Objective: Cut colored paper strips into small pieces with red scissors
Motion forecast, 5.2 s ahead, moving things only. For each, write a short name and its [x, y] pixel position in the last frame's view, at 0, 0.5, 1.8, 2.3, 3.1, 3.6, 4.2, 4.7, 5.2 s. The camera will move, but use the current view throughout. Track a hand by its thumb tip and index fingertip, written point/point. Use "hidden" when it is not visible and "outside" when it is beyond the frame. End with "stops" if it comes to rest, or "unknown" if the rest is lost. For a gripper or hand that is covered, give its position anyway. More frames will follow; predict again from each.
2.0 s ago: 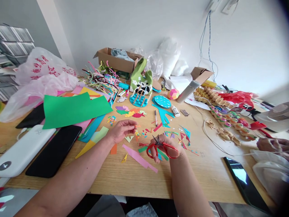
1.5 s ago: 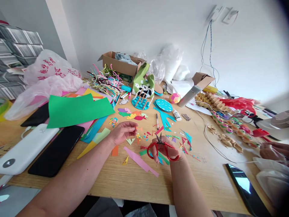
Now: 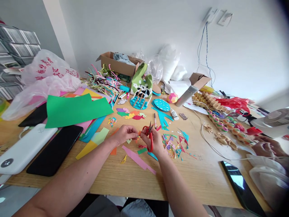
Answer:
red scissors: [149, 134] [149, 135] [144, 141] stops
right hand: [140, 134]/[143, 135] [140, 135]/[143, 136] [134, 141]/[141, 145] stops

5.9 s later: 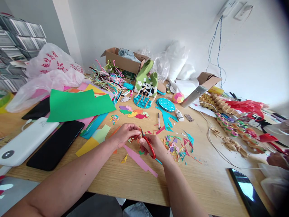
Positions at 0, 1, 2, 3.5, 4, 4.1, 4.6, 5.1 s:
small orange paper piece: [140, 135] [139, 134] [139, 133] [137, 129] stops

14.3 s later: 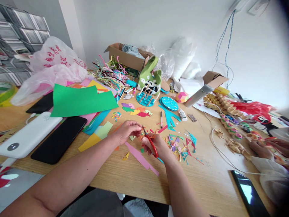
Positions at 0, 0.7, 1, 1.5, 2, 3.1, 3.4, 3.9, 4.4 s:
red scissors: [149, 139] [149, 139] [149, 140] [162, 134] [160, 134] [141, 122] [162, 128] [150, 148] [177, 148]
left hand: [142, 129]/[142, 129] [143, 130]/[141, 130] [143, 130]/[142, 130] [140, 133]/[142, 135] [137, 131]/[141, 133] [130, 122]/[135, 120] [131, 122]/[135, 120] [132, 123]/[136, 122] [133, 123]/[137, 123]
right hand: [139, 140]/[146, 147] [139, 140]/[146, 147] [139, 140]/[146, 146] [153, 127]/[155, 136] [151, 129]/[155, 133] [141, 120]/[139, 120] [158, 128]/[156, 127] [150, 146]/[149, 143] [174, 144]/[175, 147]

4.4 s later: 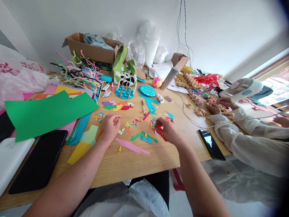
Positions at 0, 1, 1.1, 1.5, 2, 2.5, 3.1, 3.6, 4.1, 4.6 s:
red scissors: [159, 128] [168, 129] [166, 133] [150, 151] [150, 151] [149, 151] [175, 117] [174, 117] [181, 113] [175, 116]
short blue paper strip: [146, 139] [146, 139] [146, 139] [142, 143] [143, 146] stops
pointed teal paper scrap: [171, 116] [171, 116] [171, 116] [171, 116] [171, 116] [171, 116] [170, 115] [170, 115] [178, 110] [166, 119]
left hand: [118, 120]/[121, 118] [117, 119]/[121, 118] [118, 120]/[122, 118] [119, 120]/[122, 118] [118, 120]/[122, 118] [119, 120]/[123, 118] [119, 121]/[123, 119] [119, 121]/[123, 119] [119, 121]/[123, 119] [127, 123]/[128, 119]
right hand: [156, 126]/[157, 128] [162, 127]/[165, 127] [162, 128]/[163, 129] [149, 147]/[148, 148] [151, 148]/[149, 149] [151, 148]/[149, 153] [173, 115]/[174, 115] [173, 114]/[174, 115] [182, 112]/[182, 110] [165, 119]/[167, 116]

